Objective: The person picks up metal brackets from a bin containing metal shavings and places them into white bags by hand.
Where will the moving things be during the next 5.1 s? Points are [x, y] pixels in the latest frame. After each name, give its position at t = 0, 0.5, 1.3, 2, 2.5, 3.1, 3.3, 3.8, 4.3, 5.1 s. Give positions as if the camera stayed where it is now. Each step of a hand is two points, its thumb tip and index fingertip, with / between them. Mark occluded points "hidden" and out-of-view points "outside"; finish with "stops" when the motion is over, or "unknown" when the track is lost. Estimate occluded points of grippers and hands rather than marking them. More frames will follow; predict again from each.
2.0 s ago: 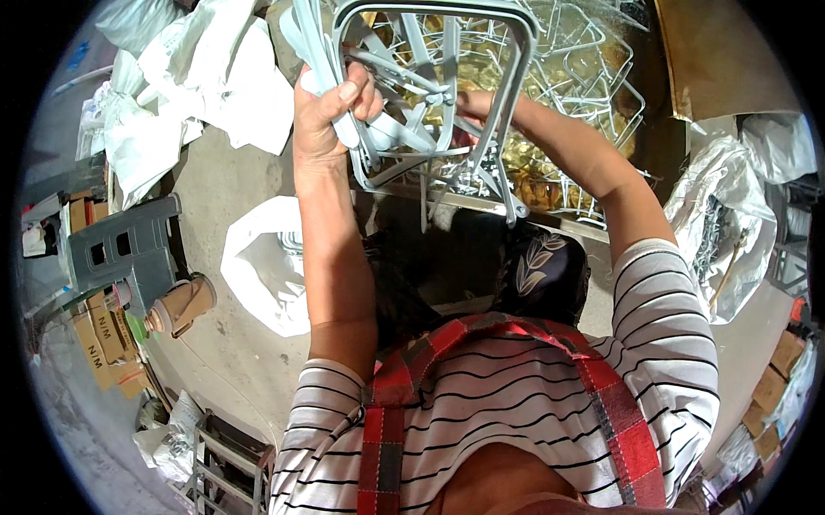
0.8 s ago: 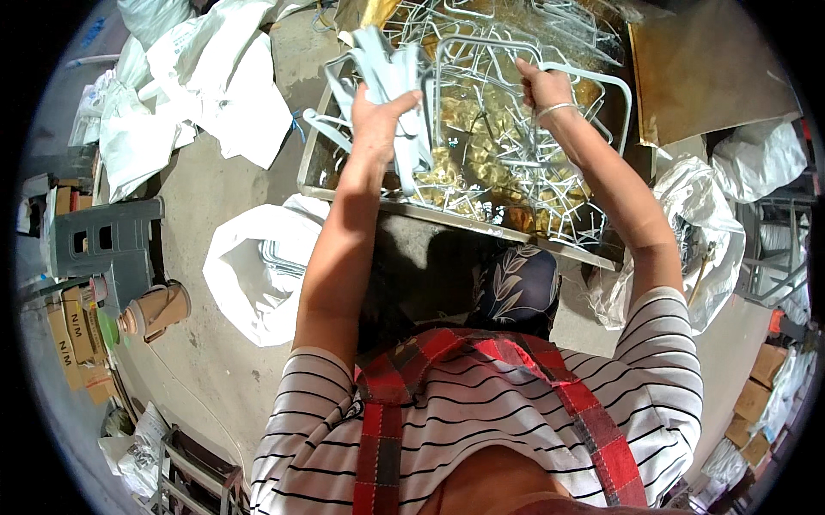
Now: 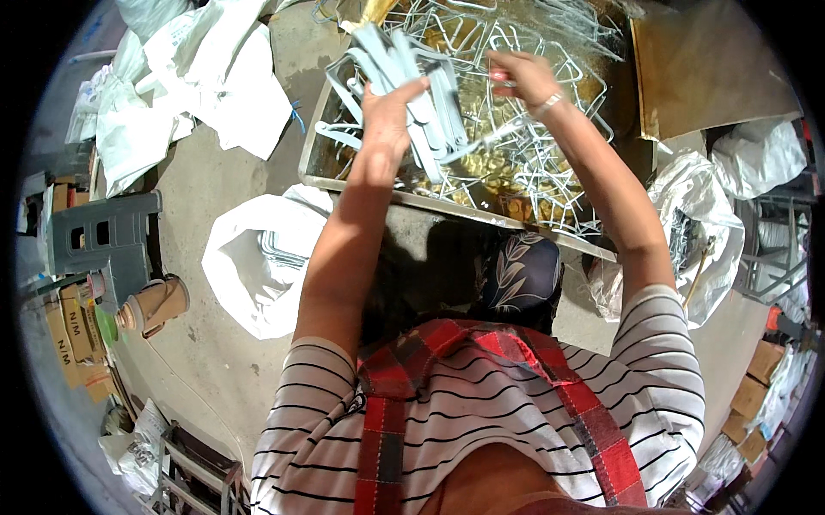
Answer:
bundle of grey brackets: [406, 97] [421, 63] [444, 66] [442, 81] [412, 85] [406, 65] [426, 76] [395, 78] [469, 104] [476, 113]
left hand: [428, 81]/[414, 67] [402, 75]/[411, 53] [409, 75]/[420, 74] [404, 83]/[406, 81] [375, 83]/[374, 84] [360, 74]/[366, 77] [371, 75]/[383, 77] [362, 74]/[362, 78] [478, 95]/[476, 92] [482, 89]/[484, 94]
right hand: [490, 56]/[488, 70] [490, 89]/[473, 93] [511, 105]/[522, 102] [511, 122]/[517, 121] [628, 139]/[624, 143] [574, 130]/[559, 130] [518, 122]/[505, 127] [607, 132]/[609, 134] [588, 108]/[588, 92] [548, 70]/[549, 56]

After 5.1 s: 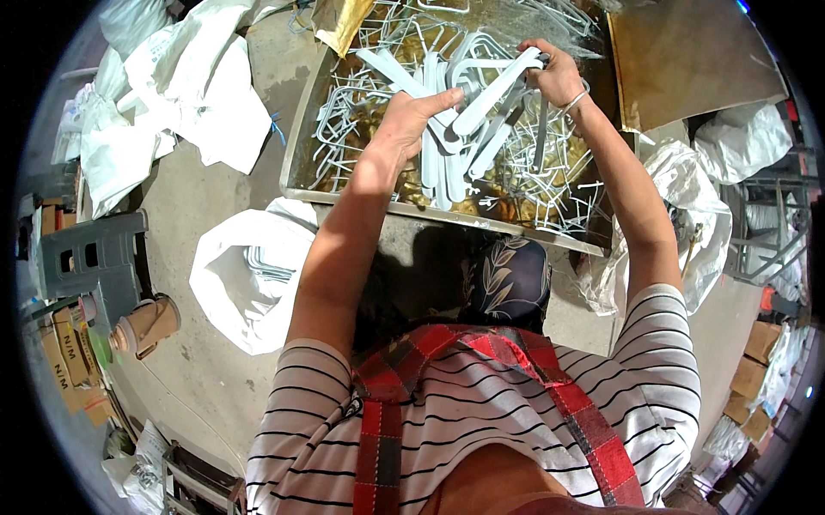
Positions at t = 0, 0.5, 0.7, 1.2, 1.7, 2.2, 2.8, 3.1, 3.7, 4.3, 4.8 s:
bundle of grey brackets: [451, 118] [440, 115] [438, 118] [448, 136] [409, 98] [366, 89] [380, 85] [383, 84] [442, 91] [403, 116] [429, 122]
left hand: [455, 94]/[458, 99] [460, 104]/[460, 94] [481, 127]/[476, 104] [476, 128]/[472, 107] [390, 64]/[403, 72] [312, 72]/[329, 69] [316, 68]/[331, 66] [326, 64]/[338, 64] [464, 139]/[457, 101] [355, 64]/[407, 78] [411, 85]/[421, 84]
right hand: [521, 70]/[522, 55] [528, 84]/[535, 58] [491, 99]/[491, 67] [406, 77]/[400, 53] [460, 158]/[424, 88] [454, 172]/[455, 163] [445, 149]/[458, 135] [472, 163]/[487, 160] [479, 54]/[463, 63] [476, 156]/[466, 137] [484, 94]/[483, 81]

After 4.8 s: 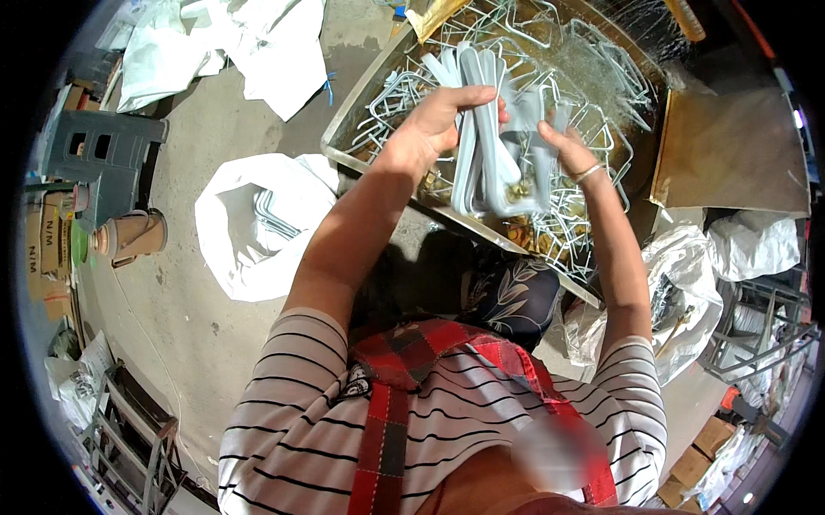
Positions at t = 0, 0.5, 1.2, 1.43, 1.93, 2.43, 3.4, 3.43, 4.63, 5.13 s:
bundle of grey brackets: [490, 131] [414, 140] [246, 231] [252, 224] [289, 225] [279, 215] [308, 213] [311, 208] [293, 225] [293, 225]
bundle of grey brackets: hidden hidden hidden hidden hidden hidden hidden hidden [529, 88] [554, 135]
open white woven sack: [260, 225] [260, 225] [268, 219] [265, 216] [281, 213] [288, 218] stops
left hand: [492, 91]/[498, 94] [387, 132]/[423, 88] [247, 273]/[248, 271] [239, 267]/[241, 263] [255, 272]/[255, 269] [287, 223]/[286, 228] [295, 226]/[293, 232] [291, 222]/[291, 229] [266, 224]/[244, 217] [497, 127]/[477, 101]
right hand: [546, 125]/[546, 113] [479, 107]/[473, 92] [293, 195]/[281, 185] [280, 205]/[275, 200] [291, 213]/[298, 208] [273, 203]/[280, 219] [321, 179]/[318, 166] [321, 179]/[319, 166] [526, 97]/[531, 100] [587, 146]/[588, 152]

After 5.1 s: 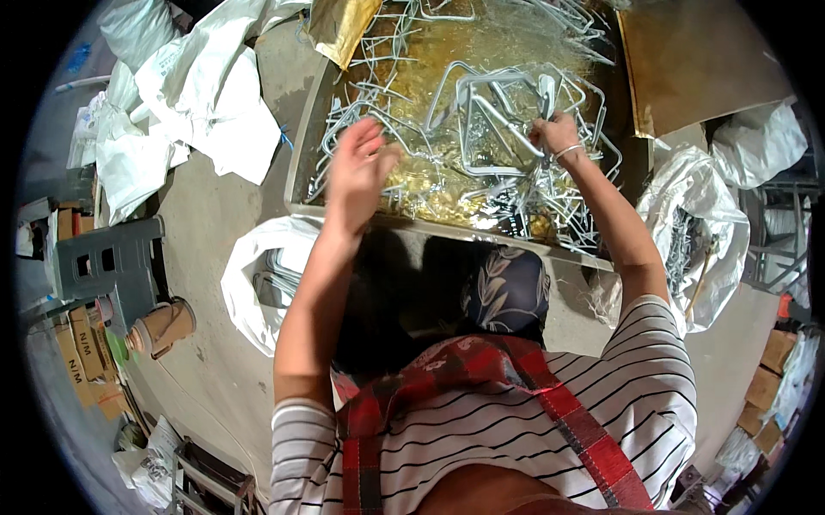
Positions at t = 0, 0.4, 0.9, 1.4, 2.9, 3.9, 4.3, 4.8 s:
bundle of grey brackets: [496, 118] [500, 132] [459, 139] [381, 113] [382, 130] [341, 122] [350, 138] [424, 152]
left hand: [392, 150]/[374, 127] [457, 119]/[445, 120] [419, 102]/[422, 117] [332, 93]/[352, 98] [410, 101]/[405, 103] [339, 99]/[339, 102] [376, 108]/[371, 108] [427, 114]/[427, 111]
right hand: [535, 118]/[540, 123] [545, 122]/[545, 120] [501, 129]/[506, 125] [579, 128]/[577, 121] [503, 105]/[512, 105] [508, 123]/[520, 126] [482, 135]/[492, 134] [442, 165]/[443, 138]

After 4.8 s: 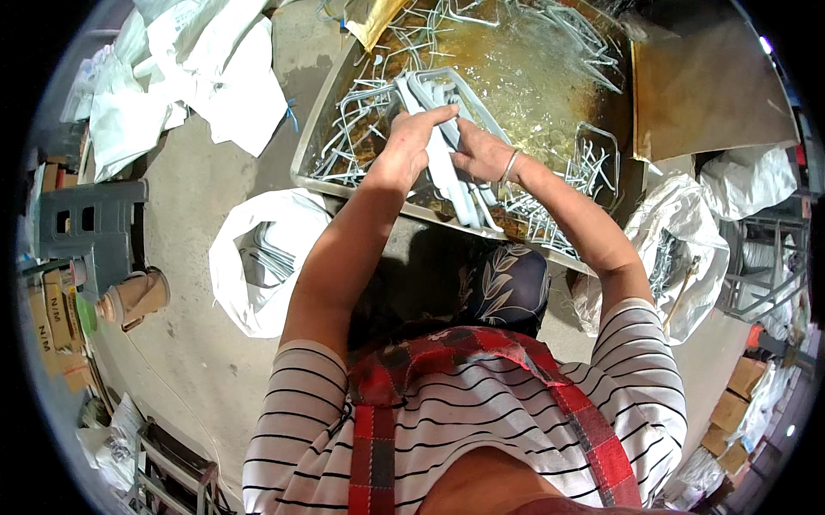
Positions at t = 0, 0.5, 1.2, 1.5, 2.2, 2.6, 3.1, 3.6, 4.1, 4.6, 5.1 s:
bundle of grey brackets: [441, 142] [442, 94] [398, 83] [428, 107] [429, 94] [399, 88] [460, 107] [449, 114] [433, 100] [423, 80] [404, 76]
left hand: [452, 106]/[449, 104] [410, 79]/[422, 77] [417, 74]/[405, 69] [458, 102]/[452, 91] [403, 68]/[407, 72] [397, 69]/[396, 71] [480, 117]/[475, 100] [478, 125]/[467, 107] [424, 75]/[420, 76] [375, 55]/[384, 59] [358, 55]/[366, 56]
right hand: [456, 157]/[459, 132] [487, 129]/[482, 137] [637, 105]/[644, 103] [542, 82]/[545, 71] [468, 183]/[462, 128] [606, 157]/[600, 156] [538, 119]/[532, 109] [556, 111]/[568, 68] [561, 62]/[580, 28] [449, 168]/[454, 158] [478, 137]/[480, 126]

